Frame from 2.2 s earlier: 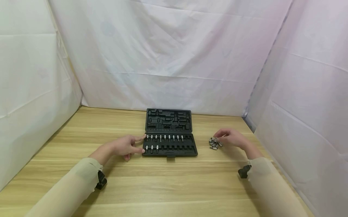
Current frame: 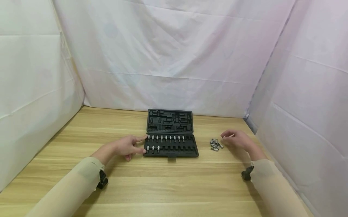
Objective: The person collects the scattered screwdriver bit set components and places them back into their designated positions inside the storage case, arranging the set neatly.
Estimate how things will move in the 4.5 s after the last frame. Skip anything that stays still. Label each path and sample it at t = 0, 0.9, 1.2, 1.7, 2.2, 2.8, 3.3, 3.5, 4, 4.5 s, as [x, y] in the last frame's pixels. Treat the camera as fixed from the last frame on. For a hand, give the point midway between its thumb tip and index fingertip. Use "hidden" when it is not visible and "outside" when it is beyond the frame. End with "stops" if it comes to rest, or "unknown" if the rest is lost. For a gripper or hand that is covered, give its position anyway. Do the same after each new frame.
silver socket bit: [222, 138] [199, 130] [195, 130] [192, 132] [189, 137] stops
right hand: [223, 138] [199, 130] [195, 130] [191, 132] [189, 136] stops

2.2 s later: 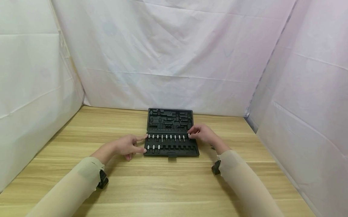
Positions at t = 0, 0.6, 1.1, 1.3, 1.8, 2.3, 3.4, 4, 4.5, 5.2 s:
right hand: [189, 135] [189, 137] [189, 137] [189, 138] [188, 138] [189, 138] [209, 133] [222, 141] [224, 146] [225, 146]

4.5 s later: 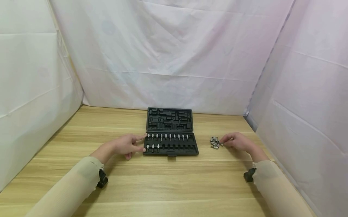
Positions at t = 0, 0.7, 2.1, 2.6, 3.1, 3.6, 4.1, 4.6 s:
silver socket bit: [221, 144] [222, 144] [215, 130] [203, 129] [197, 131] [192, 135] stops
right hand: [224, 145] [224, 145] [215, 131] [204, 130] [197, 130] [192, 135] stops

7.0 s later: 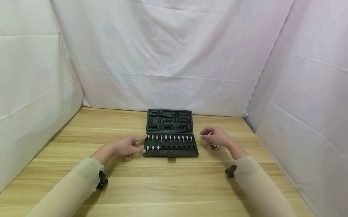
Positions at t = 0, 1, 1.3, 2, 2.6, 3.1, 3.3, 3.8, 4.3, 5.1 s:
silver socket bit: hidden [218, 146] [218, 146] [220, 144] [213, 140] [205, 137] [198, 137] [184, 136] [173, 138] [164, 143]
right hand: [202, 137] [221, 148] [221, 149] [223, 146] [215, 141] [205, 138] [199, 137] [183, 137] [173, 139] [164, 145]

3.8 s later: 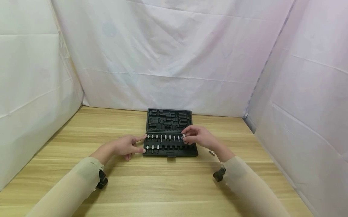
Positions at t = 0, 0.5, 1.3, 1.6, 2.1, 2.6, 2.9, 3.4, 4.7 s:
silver socket bit: [184, 136] [172, 138] [164, 143] [164, 144] [163, 146] stops
right hand: [183, 137] [172, 138] [164, 144] [163, 145] [163, 148] [163, 149] [162, 147] stops

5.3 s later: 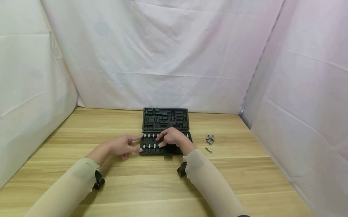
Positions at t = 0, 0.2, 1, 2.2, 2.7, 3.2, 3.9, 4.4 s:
silver socket bit with dark tip: [209, 149] [209, 149] [209, 149] [209, 149] [208, 150] [207, 150] [206, 140] [201, 136]
right hand: [157, 143] [157, 143] [162, 141] [208, 149] [210, 151] [210, 152] [208, 142] [202, 136]

